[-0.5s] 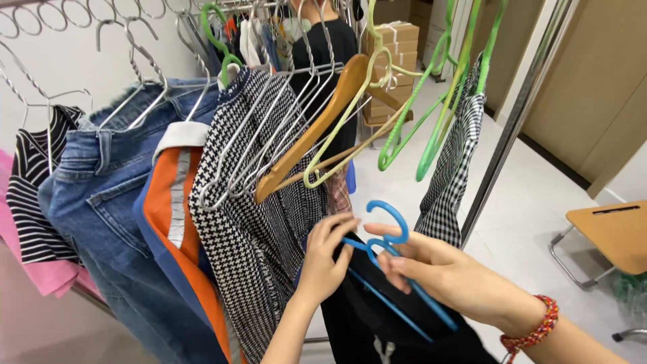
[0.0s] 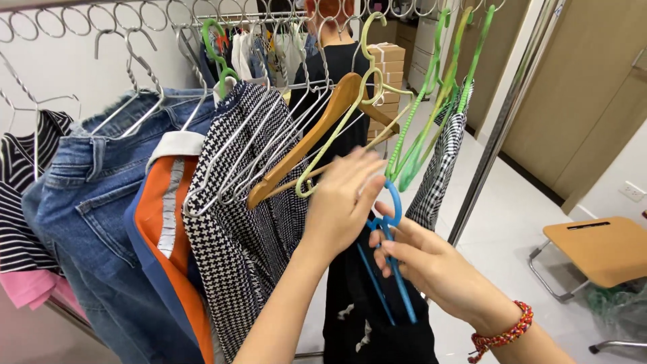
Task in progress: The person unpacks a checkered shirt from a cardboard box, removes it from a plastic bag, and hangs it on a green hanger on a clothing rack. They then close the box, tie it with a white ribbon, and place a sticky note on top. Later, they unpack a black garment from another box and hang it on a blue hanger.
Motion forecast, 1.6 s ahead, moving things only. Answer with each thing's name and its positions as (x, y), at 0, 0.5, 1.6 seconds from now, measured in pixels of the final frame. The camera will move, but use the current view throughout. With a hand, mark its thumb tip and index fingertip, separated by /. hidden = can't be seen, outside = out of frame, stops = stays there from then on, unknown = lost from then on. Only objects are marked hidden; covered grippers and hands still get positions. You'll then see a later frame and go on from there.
blue plastic hanger: (387, 243) (378, 186) (415, 89)
black garment: (374, 318) (374, 289) (427, 237)
wooden hanger: (321, 131) (329, 122) (339, 142)
pale yellow plastic hanger: (354, 116) (358, 118) (376, 130)
left hand: (372, 176)/(380, 160) (310, 182)/(303, 170) (391, 215)/(390, 179)
right hand: (383, 247)/(370, 208) (368, 177)/(373, 152) (419, 76)/(414, 62)

